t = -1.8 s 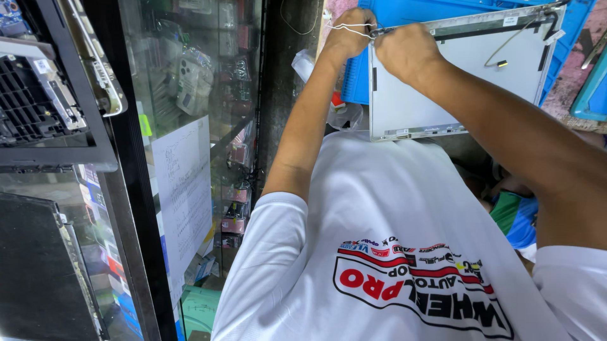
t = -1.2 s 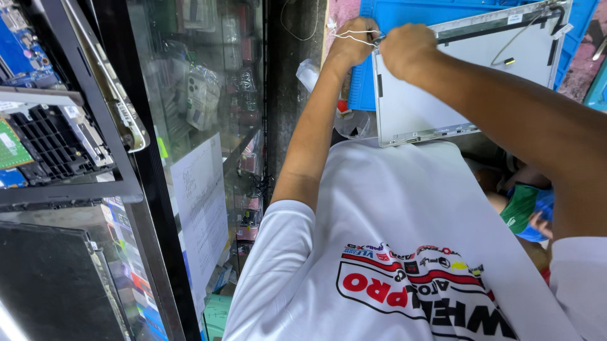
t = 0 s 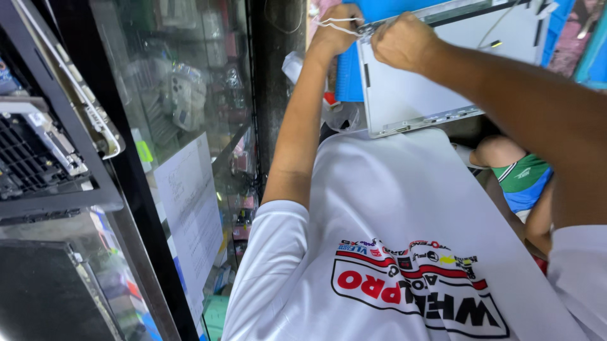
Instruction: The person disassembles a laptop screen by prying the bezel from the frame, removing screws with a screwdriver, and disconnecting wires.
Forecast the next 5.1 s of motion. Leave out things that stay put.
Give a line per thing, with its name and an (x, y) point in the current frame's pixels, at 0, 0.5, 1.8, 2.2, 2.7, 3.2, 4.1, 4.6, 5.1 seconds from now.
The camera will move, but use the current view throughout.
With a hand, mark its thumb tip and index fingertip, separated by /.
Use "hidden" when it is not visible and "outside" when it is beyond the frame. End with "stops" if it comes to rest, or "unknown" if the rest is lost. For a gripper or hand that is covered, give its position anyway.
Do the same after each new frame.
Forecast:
silver laptop screen lid: (451, 66) (470, 46) (450, 43) (454, 45) (451, 50) (453, 58) (450, 50) (457, 41) (453, 46)
blue-handled screwdriver: hidden (470, 32) outside stops
amber and black screwdriver: hidden hidden hidden outside outside (393, 4) outside stops
left hand: (359, 27)/(359, 20) (357, 27)/(362, 10) (352, 40)/(347, 22) (354, 21)/(356, 9) (355, 25)/(350, 19) (351, 30)/(352, 25) (361, 48)/(334, 40) (364, 46)/(341, 38) (364, 21)/(364, 16)
right hand: (392, 42)/(396, 39) (462, 38)/(467, 26) outside (374, 30)/outside (359, 29)/(399, 0) (359, 36)/(405, 1) (382, 28)/(383, 0) (373, 20)/(372, 6) (371, 31)/(374, 7)

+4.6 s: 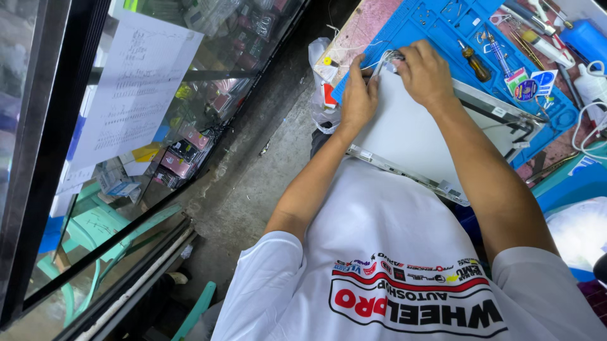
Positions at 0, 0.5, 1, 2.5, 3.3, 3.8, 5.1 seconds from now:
silver laptop screen lid: (438, 128) (433, 131) (428, 129) (434, 128) (449, 137) hidden (448, 122)
amber and black screwdriver: (475, 63) (475, 63) (475, 63) hidden (439, 98) (440, 97) (383, 120)
left hand: (375, 78)/(364, 58) (390, 62)/(393, 59) (395, 66)/(399, 58) (389, 54)/(393, 43) (387, 60)/(401, 56) unknown
right hand: (395, 63)/(402, 52) (387, 68)/(401, 51) (391, 61)/(401, 56) (478, 66)/(483, 59) (434, 105)/(444, 99) (436, 104)/(444, 98) (383, 122)/(389, 114)

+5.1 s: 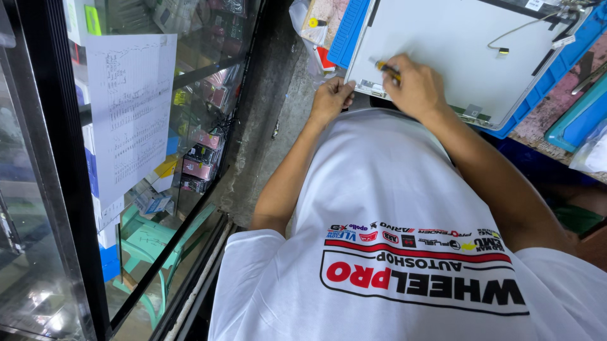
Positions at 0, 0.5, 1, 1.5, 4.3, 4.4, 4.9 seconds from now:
silver laptop screen lid: (460, 49) (458, 48) (451, 49) (446, 49) (423, 55) (420, 56) (428, 57)
amber and black screwdriver: (389, 71) outside outside outside outside outside outside
left hand: (353, 84)/(352, 93) (368, 17)/(356, 20) (371, 6)/(361, 9) (372, 5)/(363, 10) outside outside outside
right hand: (389, 72)/(393, 62) outside (399, 3)/outside (398, 4)/outside outside outside outside

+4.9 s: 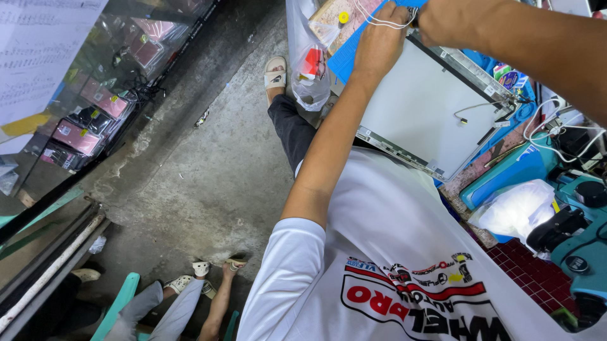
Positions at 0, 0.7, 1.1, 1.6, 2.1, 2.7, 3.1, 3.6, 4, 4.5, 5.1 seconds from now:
silver laptop screen lid: (427, 106) (429, 95) (428, 89) (430, 92) (453, 103) (453, 103) (453, 103) (417, 109) (403, 71) stops
amber and black screwdriver: (418, 18) (431, 22) (429, 33) (427, 47) (402, 100) (421, 98) (452, 42) outside stops
left hand: (403, 25)/(402, 20) (403, 29)/(398, 13) (403, 30)/(398, 18) (398, 33)/(391, 22) (386, 82)/(392, 86) (389, 76)/(389, 81) (422, 9)/(419, 16) outside/(411, 3) (352, 71)/(352, 60) (287, 21)/outside outside
right hand: (436, 33)/(446, 28) (423, 31)/(445, 40) (432, 45)/(438, 42) (424, 63)/(444, 61) (395, 110)/(384, 114) (416, 116)/(418, 107) (508, 124)/(516, 119) (506, 105)/(510, 101) (453, 112)/(455, 106) (426, 110)/(424, 106) (401, 142)/(405, 134)

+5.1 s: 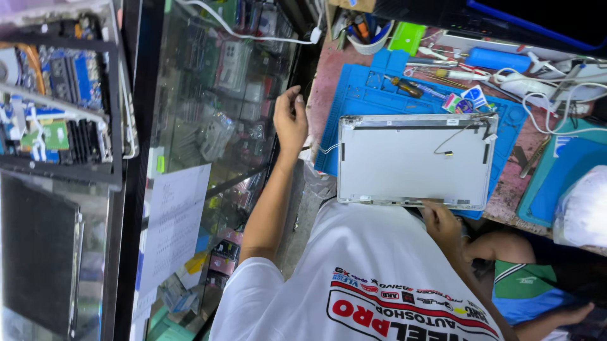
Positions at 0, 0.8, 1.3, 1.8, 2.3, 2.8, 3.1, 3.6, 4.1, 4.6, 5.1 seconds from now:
translucent plastic bag of trash: (315, 176) (304, 180) (298, 169) (259, 205) (250, 193) (254, 193) (232, 200) (280, 149) hidden hidden hidden
small black screwdriver with yellow cap: (304, 148) (304, 148) (304, 148) (304, 148) (304, 148) (304, 148) (304, 148) (304, 148) (304, 148) (304, 148) (274, 206)
left hand: (298, 98)/(297, 89) (289, 165)/(277, 164) (299, 180)/(300, 180) (269, 183)/(274, 185) (266, 162)/(270, 163) (234, 192)/(238, 193) (227, 220)/(231, 220) (280, 161)/(280, 159) (321, 160)/(320, 161) (275, 187)/(265, 173) (271, 201)/(269, 199)
right hand: (426, 208)/(426, 200) (452, 255)/(455, 256) (341, 157)/(337, 150) (292, 153)/(288, 143) (299, 152)/(306, 161) (286, 157)/(288, 157) (288, 204)/(285, 190) (326, 244)/(350, 223) (328, 247)/(356, 228) (334, 254)/(346, 244) (301, 197)/(288, 201)

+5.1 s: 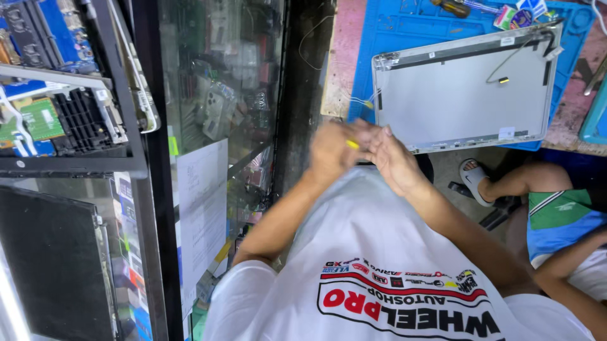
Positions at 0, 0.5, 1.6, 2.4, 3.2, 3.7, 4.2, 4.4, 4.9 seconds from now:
silver laptop screen lid: (465, 92) (463, 83) (471, 83) (465, 88) (452, 85) (447, 88) (454, 85) (456, 86) (471, 84)
small black screwdriver with yellow cap: (358, 146) (427, 65) (413, 58) (407, 55) hidden hidden hidden hidden hidden
left hand: (360, 137)/(358, 134) (386, 67)/(384, 47) (392, 50)/(398, 33) (386, 71)/(377, 43) (386, 67)/(378, 48) (384, 57)/(376, 52) (380, 55)/(376, 54) (380, 59)/(377, 53) (379, 64)/(377, 57)
right hand: (389, 129)/(368, 139) (430, 64)/(431, 57) (412, 60)/(415, 59) (412, 57)/(415, 55) (413, 48)/(412, 47) (397, 47)/(404, 41) (379, 47)/(395, 43) (380, 53)/(379, 35) (389, 52)/(392, 40)

